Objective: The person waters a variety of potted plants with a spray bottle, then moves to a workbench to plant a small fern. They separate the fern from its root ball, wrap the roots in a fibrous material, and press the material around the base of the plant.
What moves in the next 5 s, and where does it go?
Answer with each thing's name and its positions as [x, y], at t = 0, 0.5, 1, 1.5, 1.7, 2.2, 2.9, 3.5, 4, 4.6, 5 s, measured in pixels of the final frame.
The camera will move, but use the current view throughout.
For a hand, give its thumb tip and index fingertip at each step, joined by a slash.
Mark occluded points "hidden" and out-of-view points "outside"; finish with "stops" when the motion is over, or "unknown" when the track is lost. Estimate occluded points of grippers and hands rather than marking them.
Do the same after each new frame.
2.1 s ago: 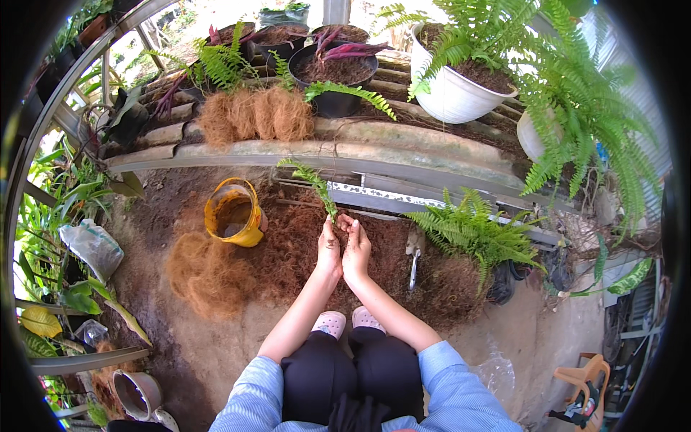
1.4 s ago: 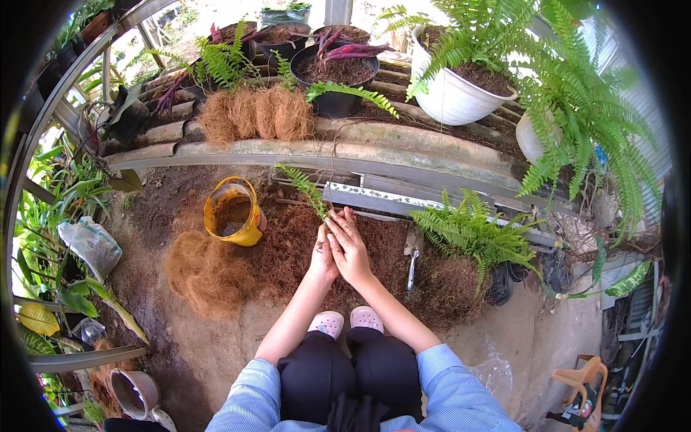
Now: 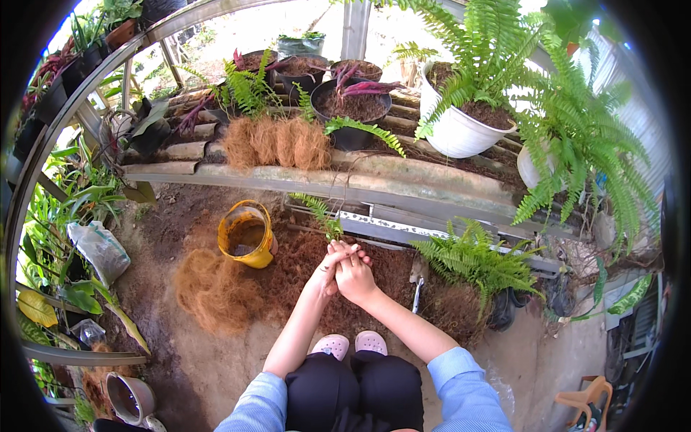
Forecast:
small fern with soil root ball: [334, 235] [328, 257] [327, 243] [322, 249] [324, 248] [323, 236] [318, 238] [320, 246] [316, 247] [329, 245] [322, 248]
left hand: [344, 248]/[356, 247] [343, 253]/[347, 256] [329, 240]/[353, 246] [339, 248]/[343, 251] [341, 248]/[345, 252] [325, 237]/[348, 249] [307, 235]/[344, 240] [320, 242]/[332, 243] [319, 244]/[329, 253] [335, 248]/[351, 248] [329, 244]/[344, 254]
right hand: [339, 267]/[336, 248] [338, 274]/[337, 263] [339, 275]/[333, 256] [335, 273]/[337, 262] [338, 272]/[339, 260] [339, 272]/[338, 256] [334, 285]/[328, 250] [338, 277]/[327, 263] [334, 272]/[338, 247] [341, 265]/[343, 249] [350, 262]/[353, 244]

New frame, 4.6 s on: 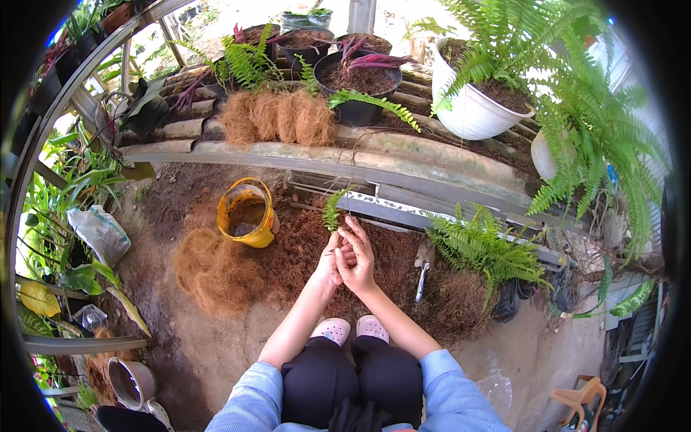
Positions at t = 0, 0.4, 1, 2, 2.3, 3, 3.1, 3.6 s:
left hand: [341, 229]/[357, 230] [335, 225]/[350, 236] [317, 228]/[356, 220] [344, 232]/[363, 221] [340, 234]/[361, 224] [355, 234]/[356, 240] [352, 233]/[354, 240] [323, 225]/[350, 226]
right hand: [347, 248]/[349, 231] [356, 245]/[360, 226] [361, 241]/[360, 228] [347, 259]/[340, 238] [342, 262]/[343, 236] [347, 259]/[348, 247] [346, 258]/[348, 247] [347, 262]/[335, 241]

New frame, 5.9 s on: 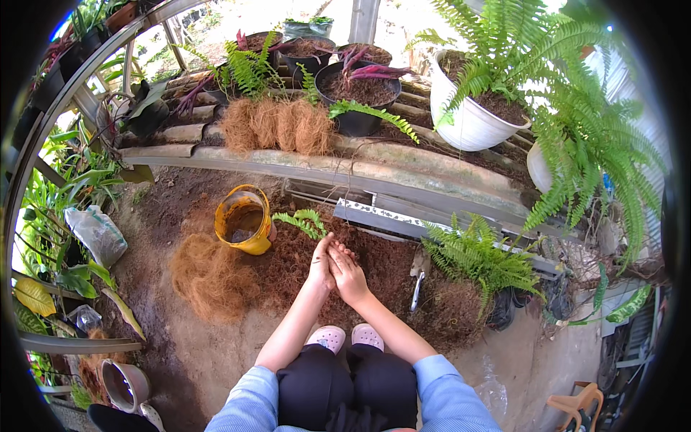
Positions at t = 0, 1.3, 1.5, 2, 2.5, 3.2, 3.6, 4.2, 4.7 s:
left hand: [322, 232]/[334, 244] [321, 235]/[345, 227] [315, 233]/[347, 229] [335, 239]/[336, 247] [300, 234]/[328, 239] [326, 241]/[342, 239] [338, 240]/[351, 231] [329, 240]/[350, 232] [334, 247]/[355, 242]
right hand: [331, 269]/[329, 249] [332, 263]/[331, 242] [323, 285]/[325, 244] [333, 269]/[330, 257] [318, 285]/[312, 249] [330, 262]/[325, 246] [345, 248]/[344, 238] [336, 262]/[333, 249] [333, 268]/[333, 253]

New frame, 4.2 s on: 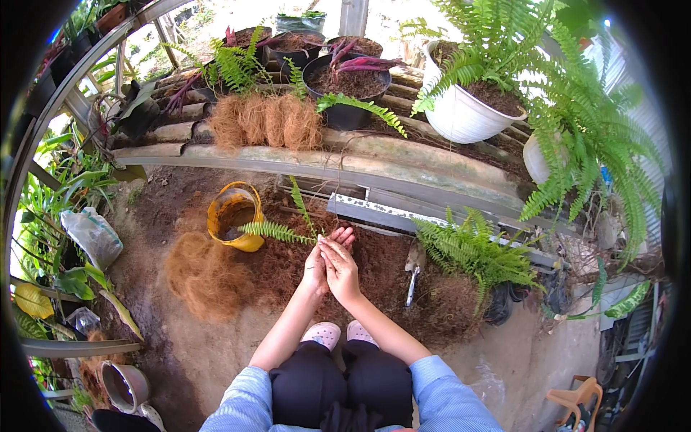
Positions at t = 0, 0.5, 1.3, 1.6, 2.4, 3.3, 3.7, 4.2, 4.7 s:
small fern with soil root ball: [314, 239] [318, 242] [297, 255] [297, 256] [299, 252] [319, 208] [321, 209] [319, 213] [303, 212]
handful of brown potting soil: hidden hidden hidden hidden [371, 267] [382, 203] [367, 201] hidden hidden
left hand: [320, 237]/[341, 228] [326, 243]/[347, 238] [301, 250]/[305, 254] [302, 255]/[306, 258] [304, 249]/[312, 251] [321, 198]/[335, 194] [323, 199]/[333, 196] [321, 197]/[332, 195] [306, 198]/[325, 191]
right hand: [327, 258]/[323, 245] [325, 264]/[324, 250] [387, 256]/[387, 253] [354, 268]/[356, 259] [377, 260]/[371, 258] [402, 195]/[385, 180] [383, 190]/[368, 182] [366, 185]/[338, 190] [316, 217]/[314, 208]

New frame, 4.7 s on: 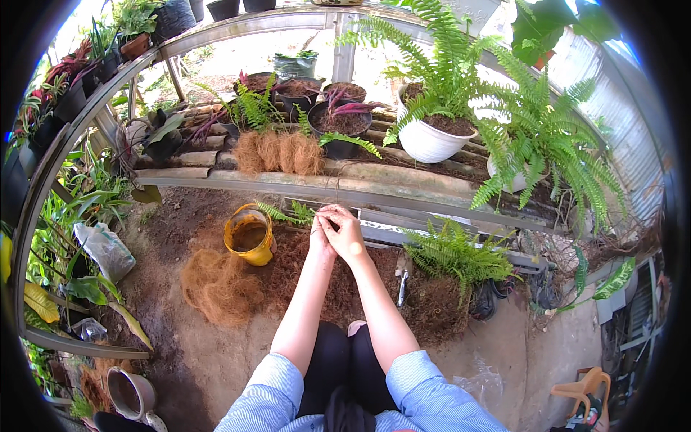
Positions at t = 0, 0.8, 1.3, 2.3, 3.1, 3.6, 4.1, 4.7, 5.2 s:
small fern with soil root ball: [313, 219] [337, 210] [351, 208] [475, 255] [445, 236] [425, 230] [351, 229] [311, 221] [309, 217]
left hand: [314, 211]/[329, 205] [344, 207]/[363, 202] [359, 207]/[376, 205] [469, 254]/[482, 260] [446, 240]/[460, 243] [425, 232]/[439, 233] [336, 218]/[364, 213] [302, 214]/[337, 219] [318, 216]/[322, 226]
right hand: [324, 220]/[323, 214] [351, 220]/[349, 210] [370, 213]/[370, 209] [477, 264]/[482, 254] [459, 247]/[455, 237] [430, 243]/[431, 232] [372, 222]/[357, 213] [318, 265]/[315, 230] [319, 246]/[314, 234]

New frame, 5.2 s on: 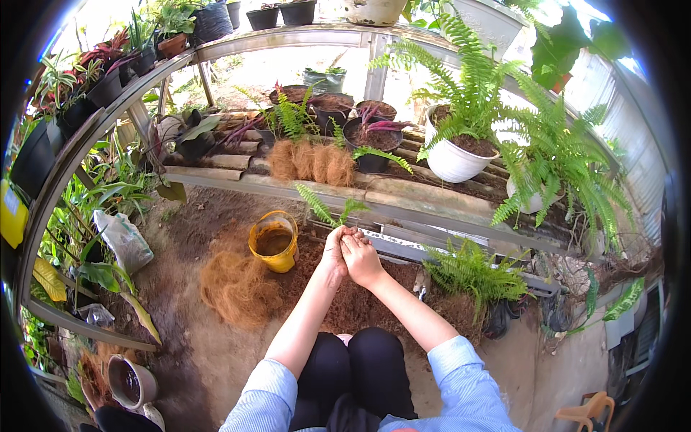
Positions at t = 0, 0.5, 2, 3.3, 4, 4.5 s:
small fern with soil root ball: [338, 225] [335, 227] [316, 232] [351, 221] [342, 219] [345, 234]
left hand: [347, 224]/[350, 234] [341, 220]/[356, 229] [314, 228]/[337, 223] [352, 218]/[373, 226] [347, 219]/[362, 224] [363, 229]/[366, 238]
right hand: [346, 253]/[342, 241] [349, 257]/[342, 235] [329, 257]/[331, 226] [351, 241]/[351, 231] [346, 244]/[347, 232] [332, 277]/[351, 237]

